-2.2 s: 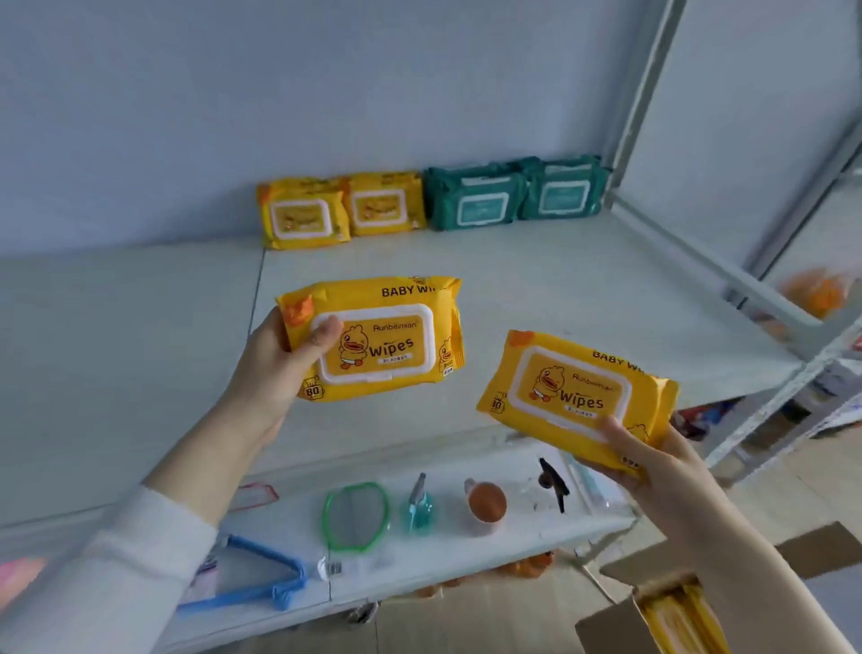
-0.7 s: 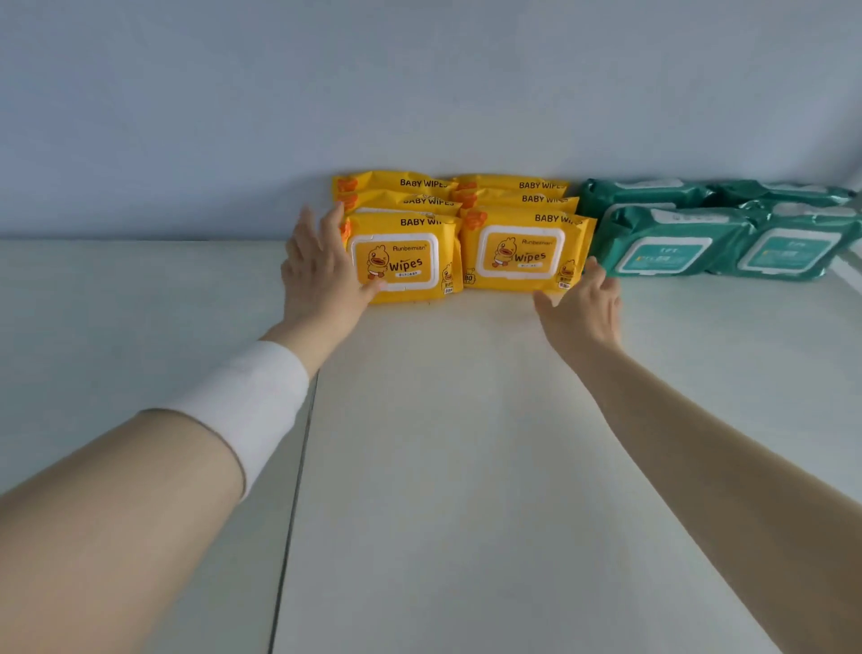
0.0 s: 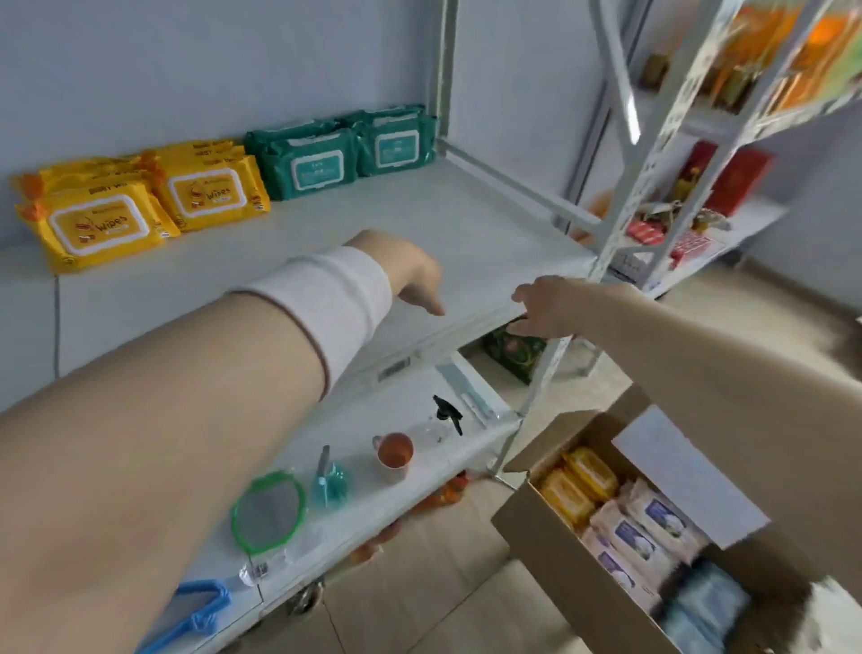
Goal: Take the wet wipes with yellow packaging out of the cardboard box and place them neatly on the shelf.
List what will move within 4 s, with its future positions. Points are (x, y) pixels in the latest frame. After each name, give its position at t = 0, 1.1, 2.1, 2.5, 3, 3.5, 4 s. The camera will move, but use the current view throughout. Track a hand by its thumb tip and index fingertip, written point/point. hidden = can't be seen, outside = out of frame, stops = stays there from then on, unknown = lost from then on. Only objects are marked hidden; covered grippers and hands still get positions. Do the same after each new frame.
yellow wet wipes pack: (566, 496) (566, 496) (594, 472) (601, 454) (631, 391) (299, 283) (95, 293)
yellow wet wipes pack: hidden hidden (579, 486) (596, 483) (704, 480) (495, 298) (252, 245)
left hand: (441, 312)/(425, 284) (592, 477)/(583, 459) (604, 464)/(596, 453) (607, 438)/(588, 432) (622, 371)/(609, 370) (238, 255)/(237, 248) (57, 280)/(52, 281)
right hand: (503, 323)/(516, 299) (580, 503)/(580, 504) (565, 482)/(577, 512) (586, 490)/(589, 503) (698, 504)/(685, 502) (525, 314)/(505, 301) (284, 252)/(290, 238)

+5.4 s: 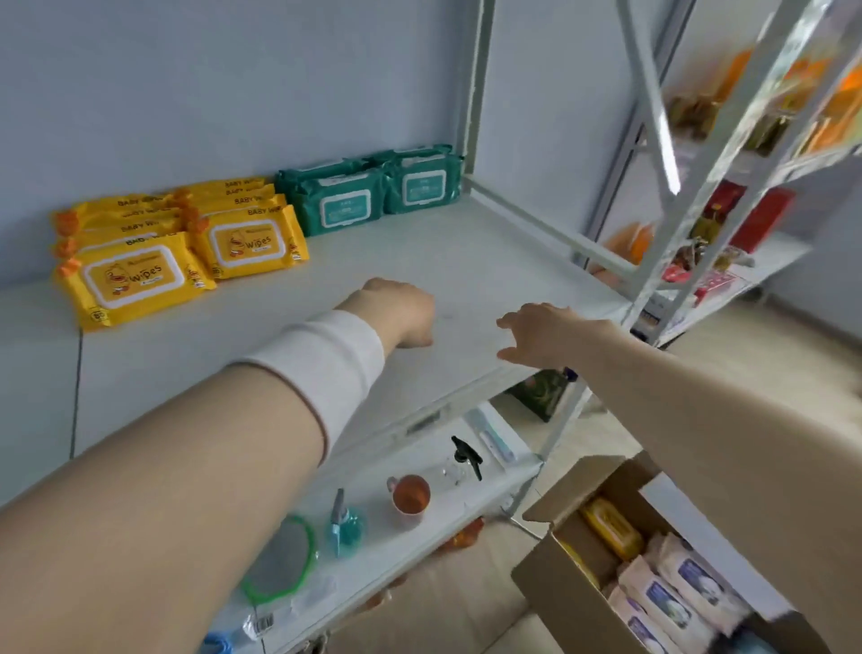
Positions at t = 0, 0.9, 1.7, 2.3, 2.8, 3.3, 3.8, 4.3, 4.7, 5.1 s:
yellow wet wipes pack: (613, 526) (613, 526) (619, 536) (616, 524) (605, 512) (618, 492) (685, 490) (277, 454) (111, 353) (134, 296)
yellow wet wipes pack: (576, 561) (576, 561) (576, 571) (570, 562) (566, 553) (660, 580) (760, 572) (488, 408) (298, 296) (252, 251)
left hand: (428, 327)/(422, 307) (662, 528)/(643, 509) (614, 527)/(590, 519) (611, 519)/(599, 515) (600, 509)/(595, 506) (610, 481)/(596, 474) (628, 470)/(616, 456) (214, 434)/(226, 404) (80, 350)/(89, 330) (108, 300)/(103, 305)
right hand: (496, 344)/(500, 319) (711, 613)/(709, 603) (563, 563)/(597, 595) (570, 562)/(574, 578) (565, 552)/(570, 561) (657, 587)/(657, 589) (781, 590)/(750, 572) (517, 424)/(501, 399) (329, 307)/(325, 284) (276, 261)/(287, 247)

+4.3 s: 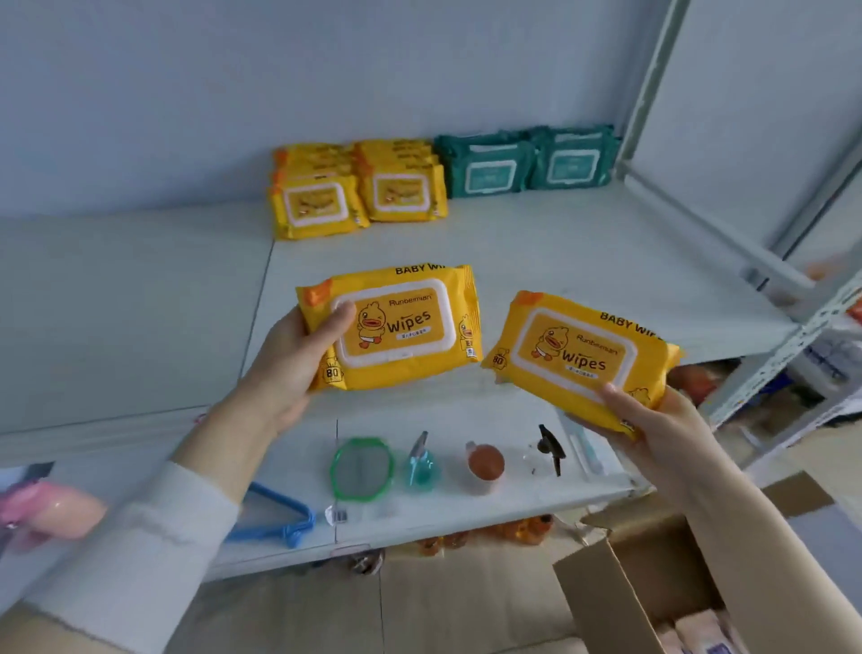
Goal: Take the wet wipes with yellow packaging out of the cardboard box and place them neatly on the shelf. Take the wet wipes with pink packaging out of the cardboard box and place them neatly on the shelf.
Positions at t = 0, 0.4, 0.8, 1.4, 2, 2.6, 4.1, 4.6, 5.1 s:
yellow wet wipes pack: (393, 326) (307, 255) (320, 229) (314, 224) stops
yellow wet wipes pack: (579, 359) (436, 235) (407, 201) (401, 197) stops
pink wet wipes pack: outside outside outside outside outside outside (728, 521) (232, 337) (27, 274)
pink wet wipes pack: outside outside outside outside outside outside outside (458, 429) (228, 250)
left hand: (353, 306)/(364, 295) (279, 242)/(286, 231) (299, 219)/(295, 222) (392, 244)/(400, 215) (853, 535)/(844, 496) outside/(726, 620) (707, 494)/(695, 481) (180, 324)/(187, 314) outside
right hand: (607, 390)/(597, 367) (458, 253)/(459, 233) (422, 214)/(435, 204) (454, 252)/(476, 220) outside outside outside (487, 462)/(485, 430) (243, 259)/(251, 239)

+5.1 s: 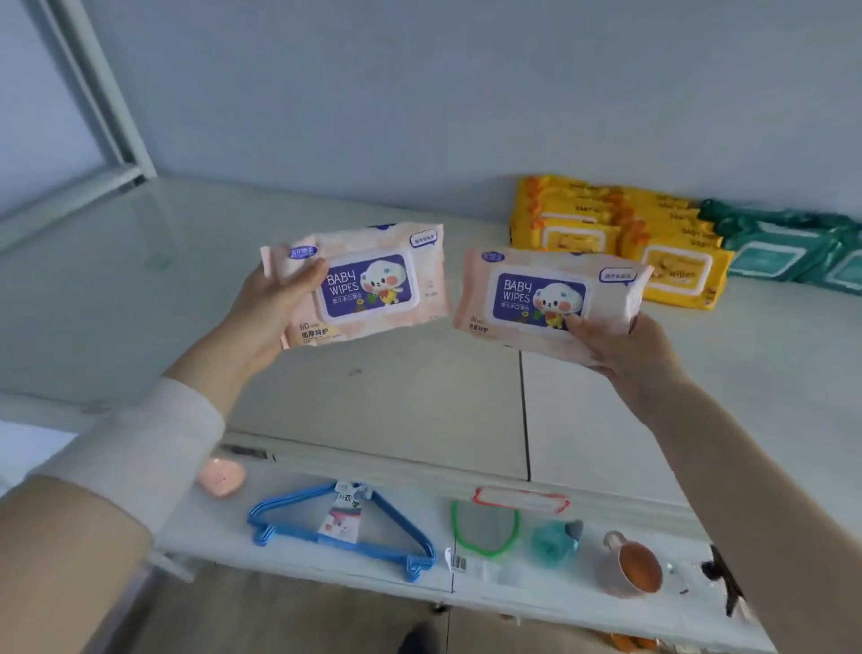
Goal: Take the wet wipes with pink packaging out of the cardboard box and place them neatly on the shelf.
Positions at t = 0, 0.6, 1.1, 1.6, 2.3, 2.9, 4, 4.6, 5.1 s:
pink wet wipes pack: (361, 285) (345, 200) (373, 188) hidden hidden hidden hidden hidden (370, 205)
pink wet wipes pack: (545, 303) (456, 215) (472, 203) hidden hidden hidden hidden hidden (468, 190)
pink wet wipes pack: hidden hidden hidden hidden outside outside outside outside (800, 529)
left hand: (323, 258)/(322, 253) (326, 187)/(332, 183) (359, 178)/(343, 160) (496, 200)/(496, 177) outside outside outside outside (798, 535)/(746, 481)
right hand: (563, 319)/(572, 298) (471, 218)/(487, 211) (491, 207)/(521, 188) (565, 215)/(580, 181) outside outside outside outside outside

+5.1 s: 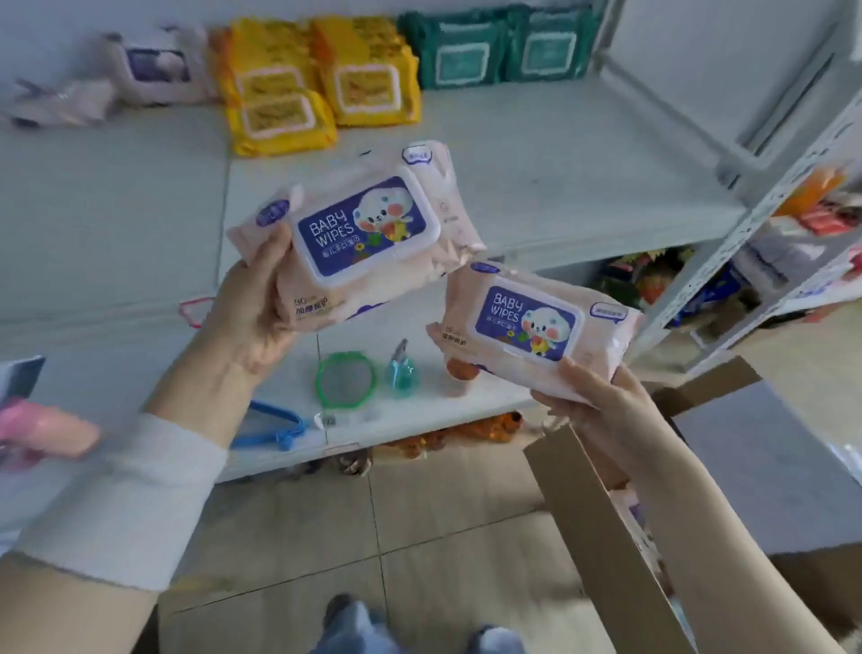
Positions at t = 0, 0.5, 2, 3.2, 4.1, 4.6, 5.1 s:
pink wet wipes pack: (361, 233) (22, 167) (60, 113) stops
pink wet wipes pack: (535, 328) (226, 147) (162, 76) stops
pink wet wipes pack: (760, 500) (760, 500) (760, 500) (760, 500) (747, 493) (757, 425) (599, 287)
pink wet wipes pack: (661, 522) (661, 522) (661, 522) (661, 522) (639, 537) (750, 558) (633, 405)
left hand: (293, 217)/(319, 212) outside (261, 104)/(269, 87) (683, 501)/(665, 479) (686, 499)/(683, 490) (666, 424)/(659, 416) (506, 278)/(502, 264)
right hand: (564, 359)/(551, 332) (259, 171)/(261, 151) (342, 129)/(360, 92) (660, 561)/(677, 581) (633, 549)/(638, 558) (748, 569)/(738, 575) (653, 426)/(646, 411)

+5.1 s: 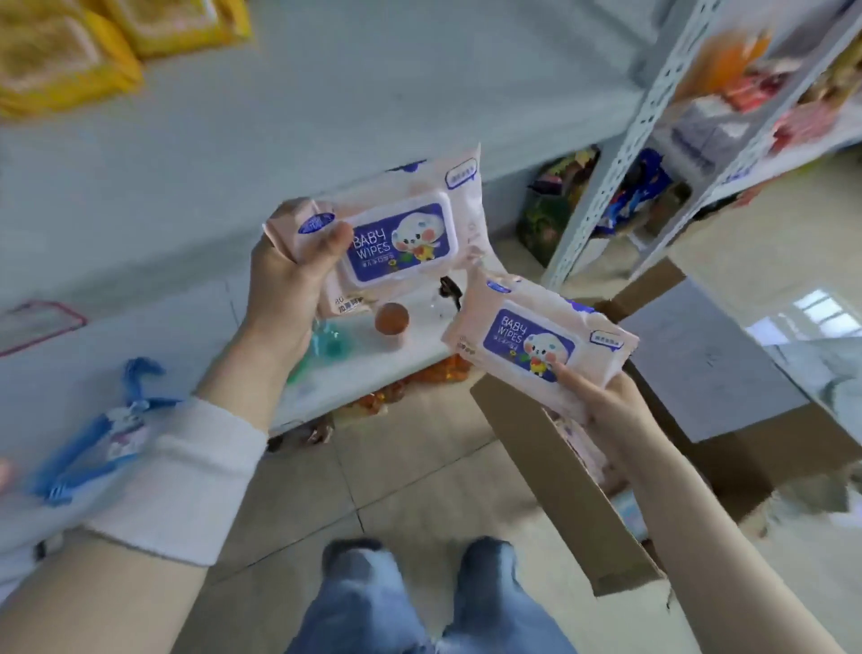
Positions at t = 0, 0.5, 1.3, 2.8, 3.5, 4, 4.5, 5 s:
pink wet wipes pack: (388, 237) outside outside hidden hidden hidden hidden hidden
pink wet wipes pack: (536, 342) outside outside hidden hidden hidden hidden hidden
pink wet wipes pack: (595, 432) (595, 432) (595, 432) (595, 432) (591, 434) (591, 435) (592, 405) (604, 313)
pink wet wipes pack: (618, 420) (618, 420) (618, 420) (618, 420) (563, 461) (570, 460) (621, 463) (659, 413)
left hand: (348, 230)/(342, 213) outside outside (650, 380)/(640, 369) (589, 423)/(576, 406) (592, 421)/(582, 410) (595, 396)/(586, 388) (593, 297)/(580, 289)
right hand: (553, 364)/(551, 346) outside outside (686, 448)/(696, 451) (567, 463)/(588, 496) (574, 463)/(579, 466) (616, 470)/(624, 467) (657, 420)/(663, 420)

